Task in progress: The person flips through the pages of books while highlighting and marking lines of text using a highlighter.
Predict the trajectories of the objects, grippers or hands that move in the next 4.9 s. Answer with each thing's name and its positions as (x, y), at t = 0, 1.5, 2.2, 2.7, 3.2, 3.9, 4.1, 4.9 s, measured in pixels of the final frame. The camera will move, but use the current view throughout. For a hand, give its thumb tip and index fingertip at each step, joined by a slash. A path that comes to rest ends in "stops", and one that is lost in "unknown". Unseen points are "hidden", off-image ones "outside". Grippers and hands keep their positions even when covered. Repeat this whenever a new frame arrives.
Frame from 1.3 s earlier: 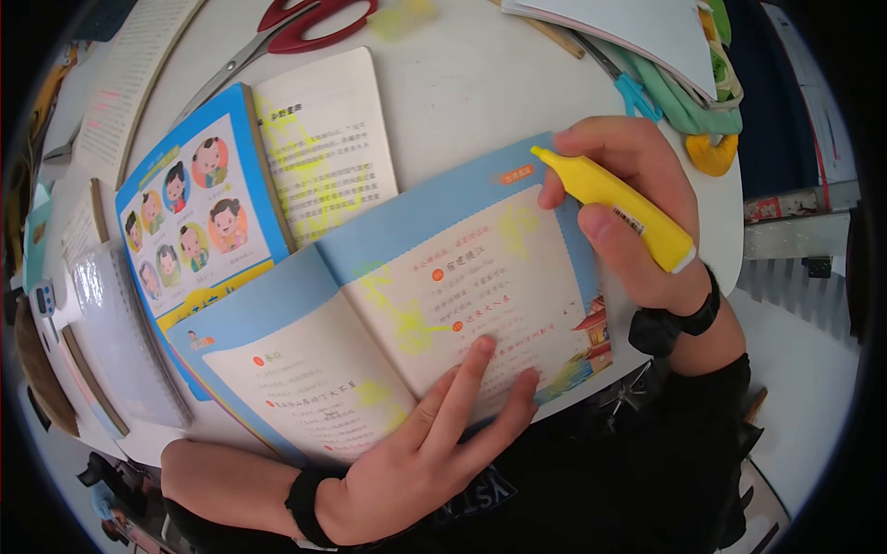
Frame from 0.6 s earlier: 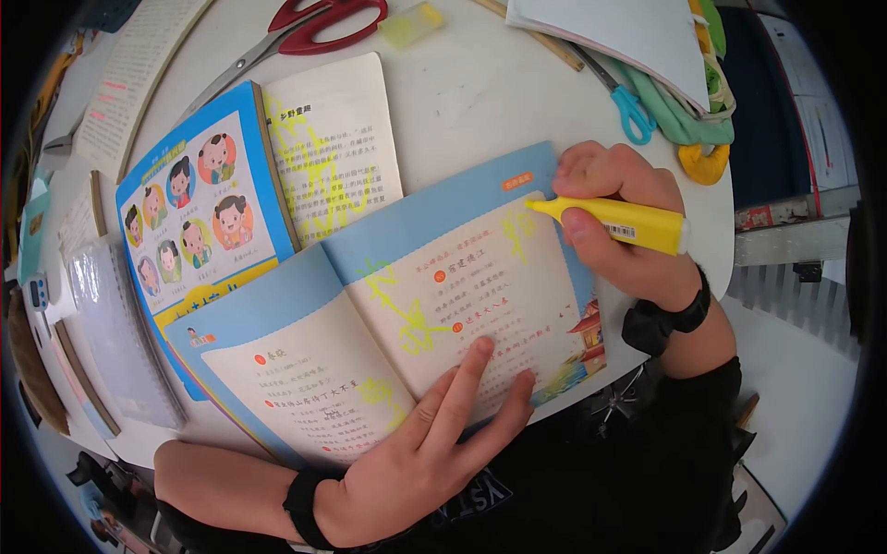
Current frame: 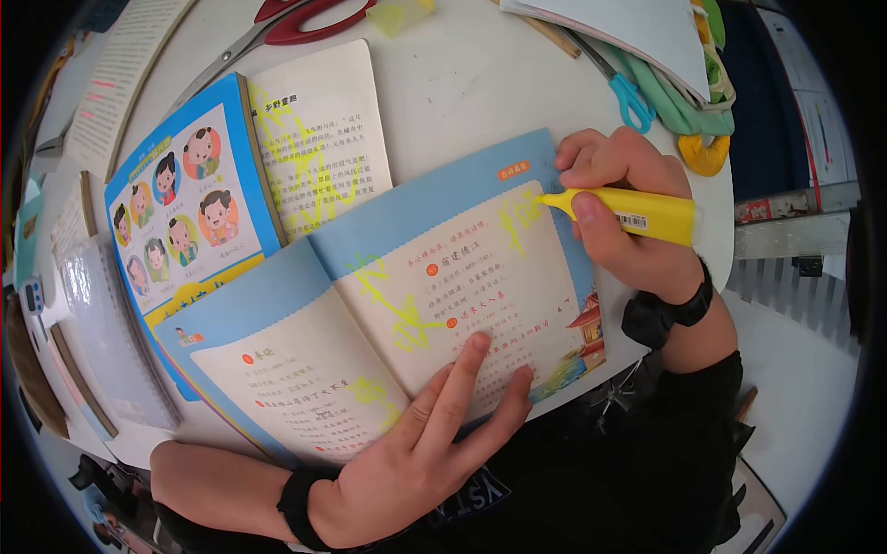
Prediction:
yellow highlighter: (621, 212) (628, 198) (641, 230) (673, 143) (652, 165) (642, 175) (638, 174) (614, 167)
left hand: (466, 423)/(518, 394) (473, 420)/(513, 391) (488, 421)/(526, 391) (482, 419)/(528, 392) (472, 428)/(523, 400) (469, 444)/(524, 406) stops
right hand: (575, 205)/(580, 193) (580, 194)/(587, 179) (592, 226)/(604, 226) (625, 142)/(635, 84) (614, 148)/(611, 124) (610, 161)/(610, 133) (598, 165)/(600, 142) (592, 176)/(586, 125)

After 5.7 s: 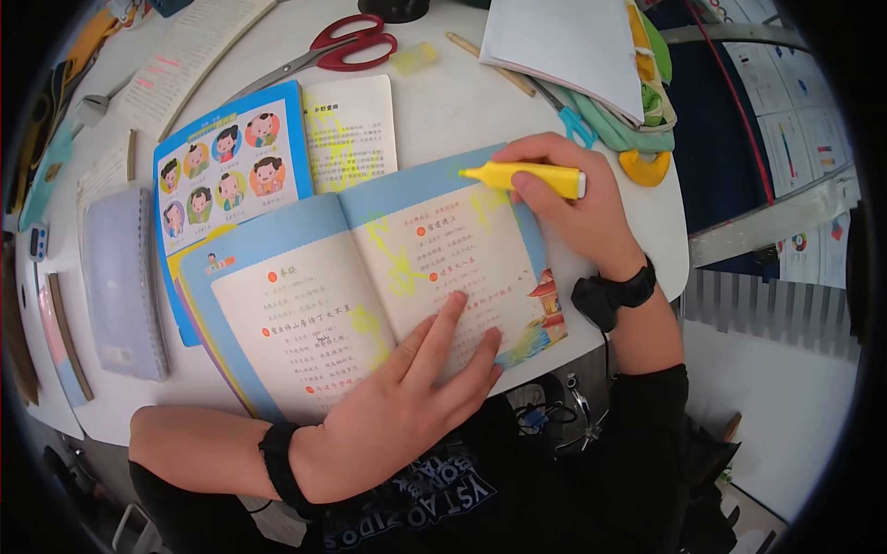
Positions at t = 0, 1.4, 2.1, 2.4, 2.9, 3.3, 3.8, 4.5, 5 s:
yellow highlighter: (527, 179) (560, 169) (635, 124) (583, 147) (549, 151) (565, 222) (563, 202) (559, 220) (571, 233)
right hand: (514, 188)/(502, 162) (544, 155)/(536, 153) (618, 128)/(619, 96) (569, 144)/(570, 119) (545, 166)/(539, 140) (539, 246)/(529, 229) (538, 227)/(531, 215) (533, 242)/(532, 227) (550, 259)/(552, 249)

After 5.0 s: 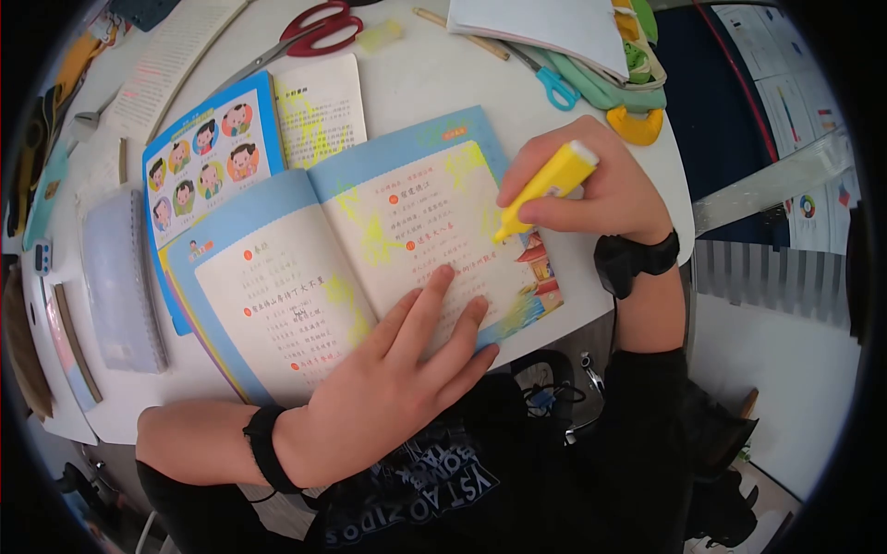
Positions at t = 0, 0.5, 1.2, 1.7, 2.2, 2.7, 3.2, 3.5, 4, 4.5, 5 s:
yellow highlighter: (549, 187) (539, 174) (537, 178) (536, 133) (547, 204) (504, 132) (535, 144) (561, 139) (549, 116) (553, 94) (491, 108)
open book with light blue page borders: (353, 259) (353, 259) (353, 259) (353, 259) (353, 259) (353, 259) (353, 259) (353, 259) (336, 291) (328, 281) (337, 280)
left hand: (440, 379)/(489, 347) (441, 378)/(491, 345) (437, 379)/(488, 347) (439, 380)/(487, 346) (438, 377)/(488, 345) (440, 374)/(492, 344) (433, 371)/(499, 343) (429, 395)/(500, 355) (437, 391)/(461, 375) (399, 376)/(387, 367) (272, 400)/(265, 394)
right hand: (528, 216)/(531, 206) (523, 191)/(522, 187) (505, 185)/(498, 178) (520, 145)/(508, 114) (523, 207)/(517, 202) (507, 146)/(489, 122) (521, 138)/(513, 145) (553, 118)/(535, 129) (564, 90)/(542, 92) (583, 68)/(552, 76) (509, 118)/(493, 86)

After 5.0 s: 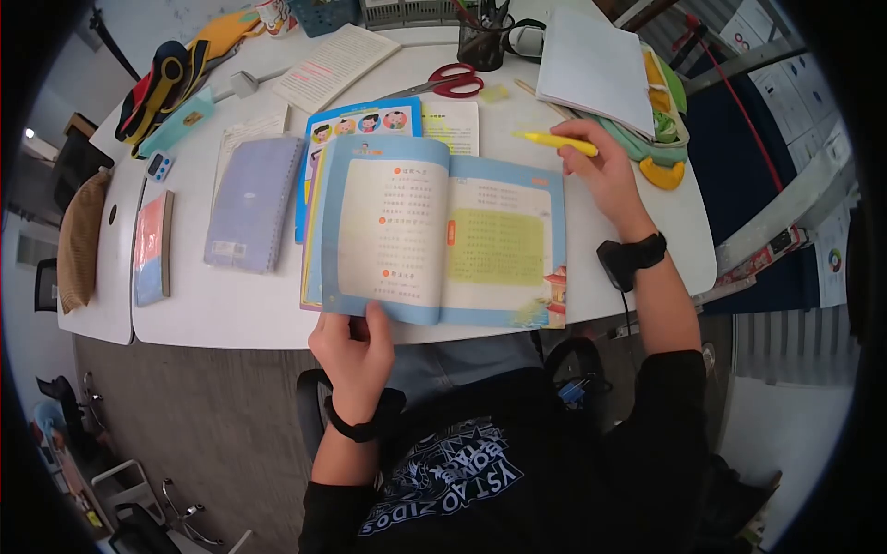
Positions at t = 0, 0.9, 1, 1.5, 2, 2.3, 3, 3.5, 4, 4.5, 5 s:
yellow highlighter: (559, 141) (534, 190) (540, 206) (550, 231) (542, 157) (557, 127) (571, 132) (556, 148) (553, 131) (567, 137) (571, 129)
open book with light blue page borders: (445, 240) (444, 244) (444, 245) (445, 247) (447, 250) (397, 269) (380, 262) (436, 241) (448, 234) stops
left hand: (373, 302)/(368, 298) (379, 304)/(377, 288) (380, 304)/(378, 288) (382, 305)/(379, 287) (380, 307)/(375, 311) (370, 323)/(359, 330) (370, 322)/(362, 314) (364, 306)/(347, 302) (506, 364)/(510, 343) (495, 334)/(493, 299) (484, 307)/(480, 302)
right hand: (568, 147)/(560, 129) (539, 202)/(526, 189) (542, 210)/(528, 198) (551, 233)/(541, 227) (554, 165)/(539, 146) (574, 135)/(556, 125) (588, 135)/(572, 120) (570, 151)/(552, 134) (567, 146)/(551, 129) (579, 144)/(565, 134) (581, 136)/(567, 125)

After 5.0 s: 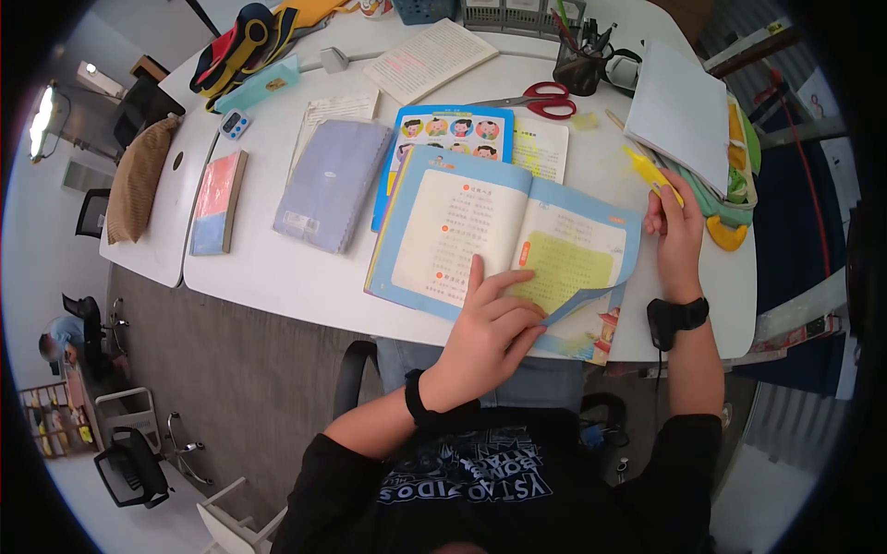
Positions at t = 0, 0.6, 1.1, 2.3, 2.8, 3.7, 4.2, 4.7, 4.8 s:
yellow highlighter: (653, 176) (658, 169) (648, 179) (625, 199) (620, 212) (638, 179) (635, 187) (629, 186) (626, 179)
open book with light blue page borders: (516, 252) (516, 257) (532, 257) (525, 226) (529, 217) (516, 224) (522, 213) stops
left hand: (539, 331)/(537, 326) (463, 309)/(451, 287) (490, 334)/(515, 308) (554, 310)/(562, 270) (559, 297)/(569, 259) (445, 280)/(418, 258) (537, 353)/(563, 303) (524, 323)/(554, 298) (521, 327)/(553, 301)
right hand: (662, 185)/(650, 170) (671, 183)/(663, 170) (660, 190)/(651, 178) (633, 217)/(643, 201) (624, 225)/(637, 209) (635, 201)/(652, 197) (629, 201)/(649, 198) (629, 200)/(643, 186) (625, 194)/(639, 181)

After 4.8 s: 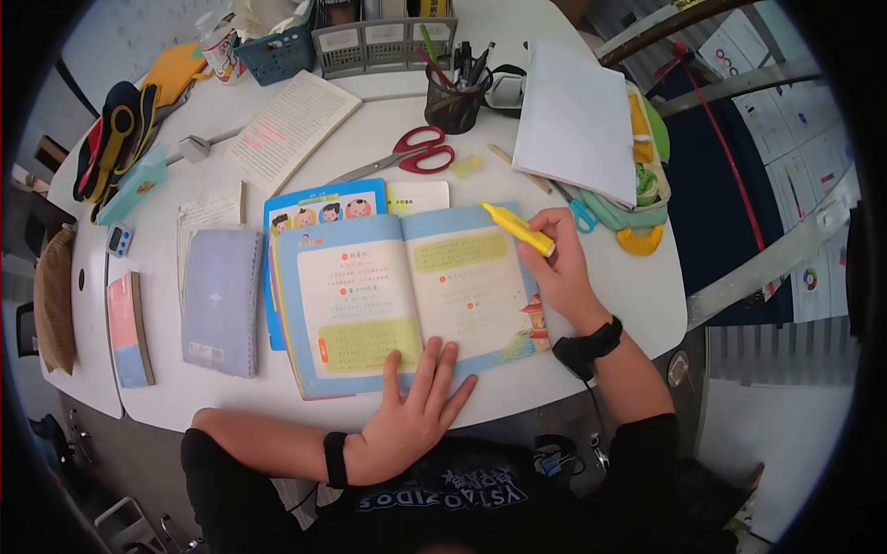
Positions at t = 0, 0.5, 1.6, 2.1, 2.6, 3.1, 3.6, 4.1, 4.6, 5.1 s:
yellow highlighter: (520, 230) (512, 216) (491, 204) (506, 201) (505, 216) (482, 239) (500, 197) (495, 215) (500, 224) (500, 226)
open book with light blue page borders: (414, 298) (409, 272) stops
left hand: (441, 407)/(466, 376) (438, 438)/(477, 370) (423, 348)/(450, 337) (428, 351)/(445, 331) (427, 350)/(443, 331) (427, 353)/(437, 333) (430, 359)/(438, 339) (424, 345)/(452, 325) (423, 344)/(449, 326) (435, 354)/(435, 341)
right hand: (521, 247)/(535, 228) (526, 230)/(529, 215) (509, 240)/(495, 213) (518, 244)/(502, 216) (519, 250)/(502, 224) (507, 278)/(485, 256) (518, 228)/(507, 195) (512, 249)/(498, 220) (517, 256)/(507, 230) (510, 248)/(504, 213)

